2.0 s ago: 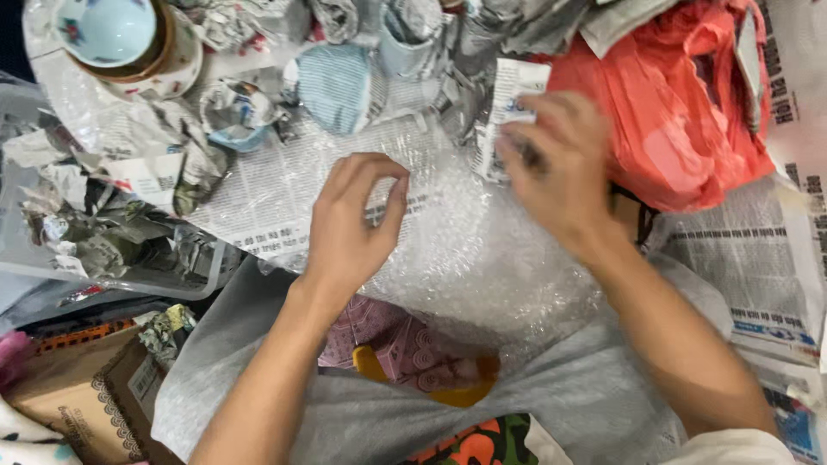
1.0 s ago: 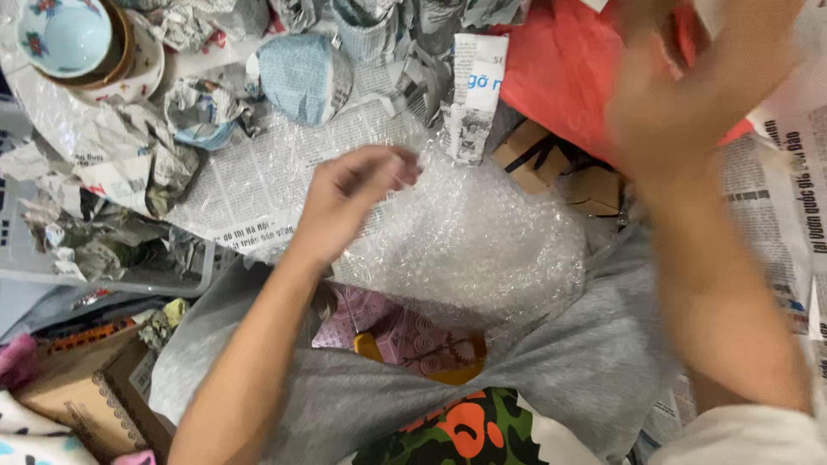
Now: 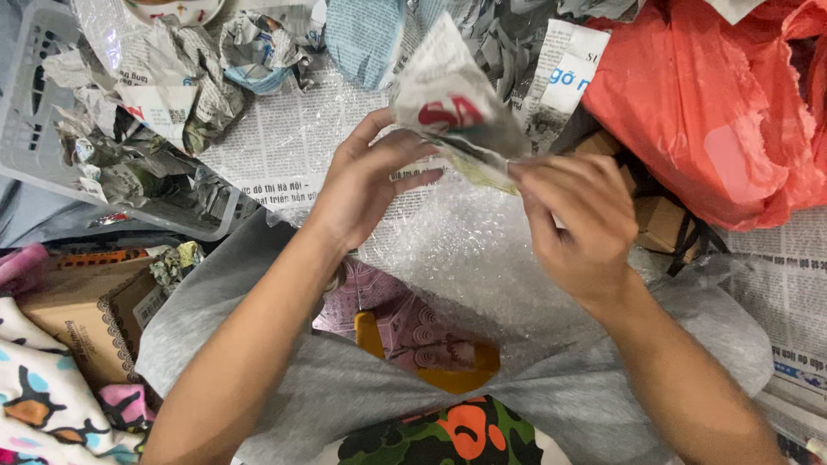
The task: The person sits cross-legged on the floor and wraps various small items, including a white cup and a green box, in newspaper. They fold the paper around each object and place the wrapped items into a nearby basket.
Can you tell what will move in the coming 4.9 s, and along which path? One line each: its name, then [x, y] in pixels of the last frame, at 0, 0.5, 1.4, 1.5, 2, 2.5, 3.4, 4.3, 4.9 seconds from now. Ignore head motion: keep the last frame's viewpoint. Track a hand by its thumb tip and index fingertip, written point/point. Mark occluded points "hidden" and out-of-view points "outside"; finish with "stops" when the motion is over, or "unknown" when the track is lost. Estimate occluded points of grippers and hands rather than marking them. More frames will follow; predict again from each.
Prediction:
newspaper sheet with green and yellow panels: [459, 106] [451, 147] [437, 159] [443, 167] [460, 180] [462, 184] [447, 291] stops
newspaper sheet with blue headline: hidden hidden hidden hidden hidden hidden [462, 176] [492, 162] [480, 188]
left hand: [407, 144]/[413, 122] [404, 146]/[414, 144] [425, 168]/[427, 158] [428, 178]/[432, 162] [389, 169]/[383, 140] [414, 222]/[471, 176] [452, 189]/[434, 196] [440, 167]/[424, 123] [414, 160]/[421, 139]
right hand: [521, 178]/[516, 168] [463, 253]/[460, 232] [485, 212]/[534, 114] [441, 268]/[536, 124] [536, 161]/[568, 103] [786, 92]/outside [457, 238]/[490, 166] [521, 184]/[529, 165] [550, 168]/[543, 166]

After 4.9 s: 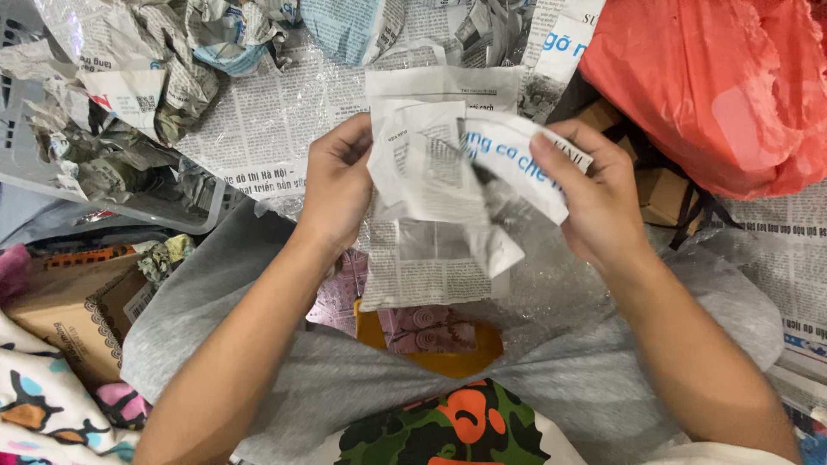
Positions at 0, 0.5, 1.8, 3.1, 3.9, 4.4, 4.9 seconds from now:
newspaper sheet with blue headline: [465, 168] [480, 148] [447, 173] [431, 176] stops
left hand: [396, 140]/[403, 118] [412, 193]/[395, 125] [385, 226]/[421, 195] [454, 254]/[451, 148] [450, 270]/[471, 170] [448, 263]/[456, 169] [443, 267]/[453, 160]
right hand: [541, 144]/[532, 141] [588, 122]/[616, 111] [543, 220]/[540, 211] [470, 257]/[466, 161] unknown

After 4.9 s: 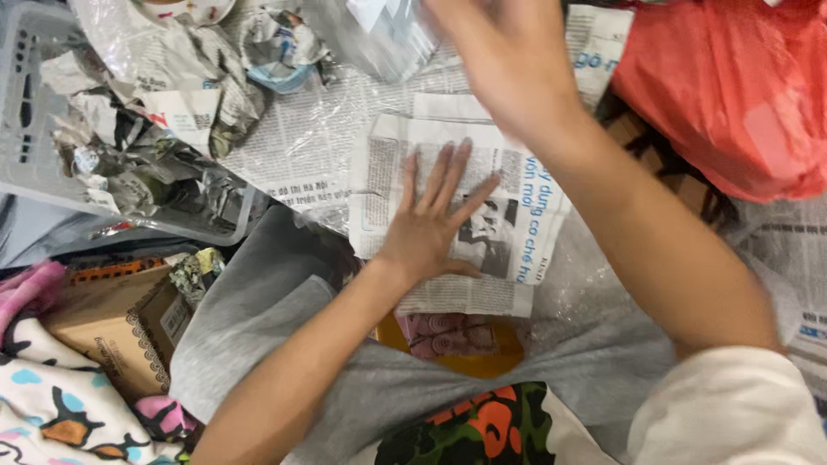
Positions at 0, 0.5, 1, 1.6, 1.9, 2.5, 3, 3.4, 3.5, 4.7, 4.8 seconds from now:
newspaper sheet with green and yellow panels: [465, 294] [465, 294] [478, 292] [462, 254] [458, 244] [483, 228] [512, 244] [585, 228] [587, 223] [552, 224] [558, 223]
newspaper sheet with blue headline: [459, 200] [459, 200] [459, 200] [480, 187] [507, 185] [506, 169] [588, 149] [546, 137] [545, 126] [533, 162] [523, 191]
clear drinking glass: hidden [506, 229] [498, 252] [499, 251] [501, 245] [478, 212] [550, 230] [582, 219] [583, 210] [562, 227] [566, 227]
left hand: [477, 280]/[489, 179] [427, 323]/[428, 220] [419, 282]/[427, 223] [439, 263]/[431, 248] [446, 291]/[453, 266] [468, 252]/[466, 244] [512, 286]/[500, 263] [536, 282]/[517, 221] [531, 276]/[493, 199] [519, 246]/[521, 166] [533, 275]/[527, 174]

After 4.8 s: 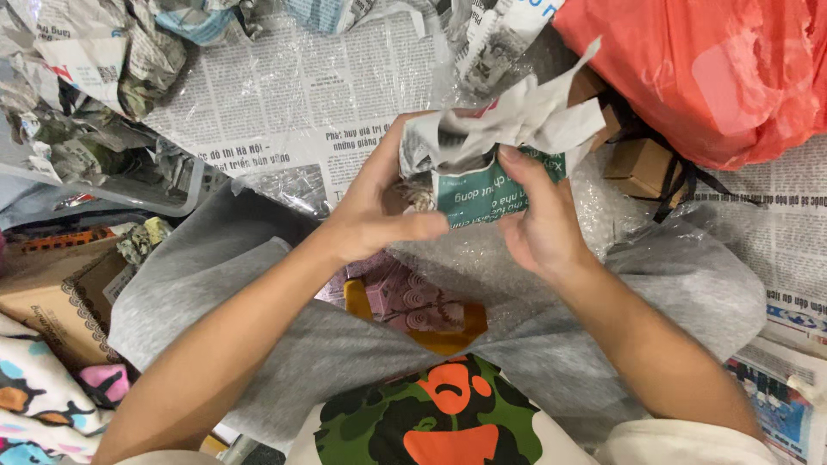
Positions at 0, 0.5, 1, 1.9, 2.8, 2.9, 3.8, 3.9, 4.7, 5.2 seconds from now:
newspaper sheet with green and yellow panels: [491, 178] [482, 167] [506, 164] [477, 173] [432, 131] [431, 125] [378, 146] [361, 139] [303, 189] [426, 243]
newspaper sheet with blue headline: [446, 139] [429, 100] hidden hidden hidden hidden hidden hidden hidden hidden
clear drinking glass: [488, 176] [477, 167] [502, 170] [477, 173] [432, 131] [431, 127] [378, 153] [361, 148] [303, 189] [426, 243]
newspaper sheet with red masthead: hidden hidden hidden hidden hidden hidden [548, 170] [523, 181] [451, 136] [494, 166]
left hand: [443, 223]/[442, 117] [413, 150]/[413, 116] [458, 225]/[476, 176] [478, 227]/[446, 120] [437, 119]/[424, 71] [429, 114]/[417, 69] [377, 160]/[392, 60] [353, 157]/[386, 64] [355, 267]/[355, 115] [420, 301]/[458, 204]
right hand: [511, 153]/[500, 119] [516, 138]/[476, 136] [529, 133]/[482, 132] [474, 204]/[490, 146] [470, 152]/[495, 88] [563, 100]/[592, 43] [596, 125]/[602, 107] [580, 124]/[576, 120] [496, 171]/[509, 160] [535, 136]/[546, 117]

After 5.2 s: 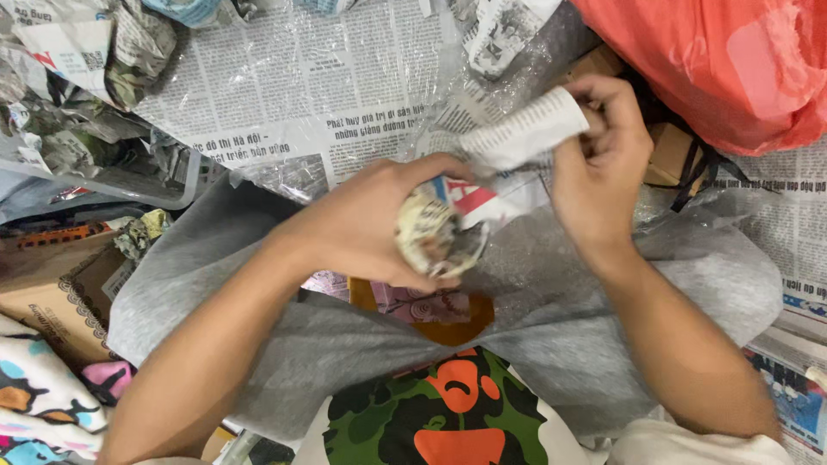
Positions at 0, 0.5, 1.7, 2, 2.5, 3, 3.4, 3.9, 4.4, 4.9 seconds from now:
newspaper sheet with green and yellow panels: [442, 230] [452, 204] [448, 195] [459, 187] [464, 178] [466, 185] [506, 173] [492, 172] [495, 115] hidden
clear drinking glass: [442, 230] [452, 204] [448, 188] [456, 184] [464, 178] [466, 185] [506, 173] [490, 172] [487, 147] [537, 118]
newspaper sheet with red masthead: [510, 149] [506, 128] [439, 126] [429, 124] [420, 103] [424, 147] [454, 132] [468, 148] [470, 156] [538, 103]
left hand: [436, 290]/[474, 188] [488, 238]/[469, 162] [488, 198]/[473, 125] [477, 183]/[443, 72] [479, 182]/[486, 130] [455, 134]/[436, 24] [466, 125]/[487, 116] [479, 100]/[489, 121] [447, 70]/[481, 93] [459, 114]/[499, 112]
right hand: [554, 116]/[566, 95] [560, 102]/[566, 64] [494, 167]/[497, 138] [483, 155]/[492, 134] [478, 145]/[480, 155] [540, 104]/[507, 157] [612, 67]/[541, 102] [552, 90]/[514, 88] [424, 202]/[489, 123] [525, 124]/[575, 50]

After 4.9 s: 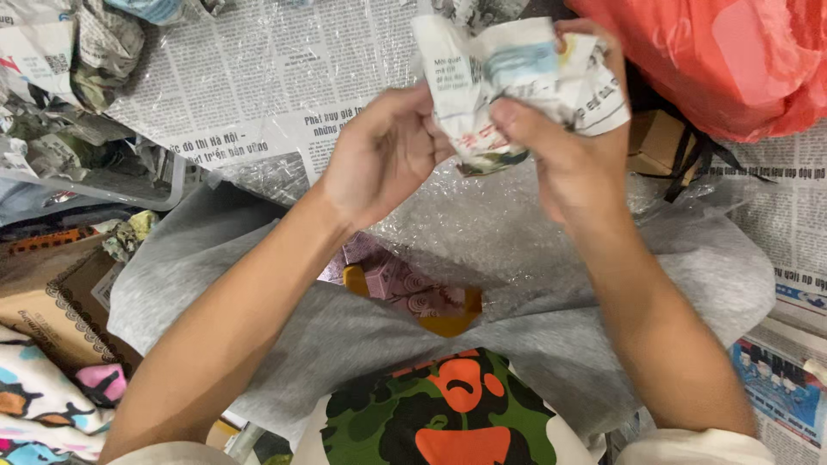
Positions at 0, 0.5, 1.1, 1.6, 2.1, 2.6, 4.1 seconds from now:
newspaper sheet with green and yellow panels: hidden hidden [489, 61] [461, 94] [423, 84] [432, 126] [448, 165]
clear drinking glass: [517, 103] [503, 110] [511, 109] [502, 120] [462, 113] [466, 124] [462, 173]
newspaper sheet with red masthead: [517, 88] [494, 91] [519, 113] [517, 120] [489, 106] [485, 112] [476, 165]
left hand: [435, 103]/[478, 99] [450, 114]/[473, 117] [455, 150]/[466, 119] [495, 195]/[489, 157] [489, 156]/[465, 116] [513, 196]/[450, 29] [481, 213]/[487, 123]
right hand: [504, 111]/[555, 30] [568, 58]/[555, 44] [585, 52]/[539, 36] [563, 72]/[528, 58] [516, 106]/[488, 75] [534, 86]/[464, 81] [457, 252]/[486, 200]

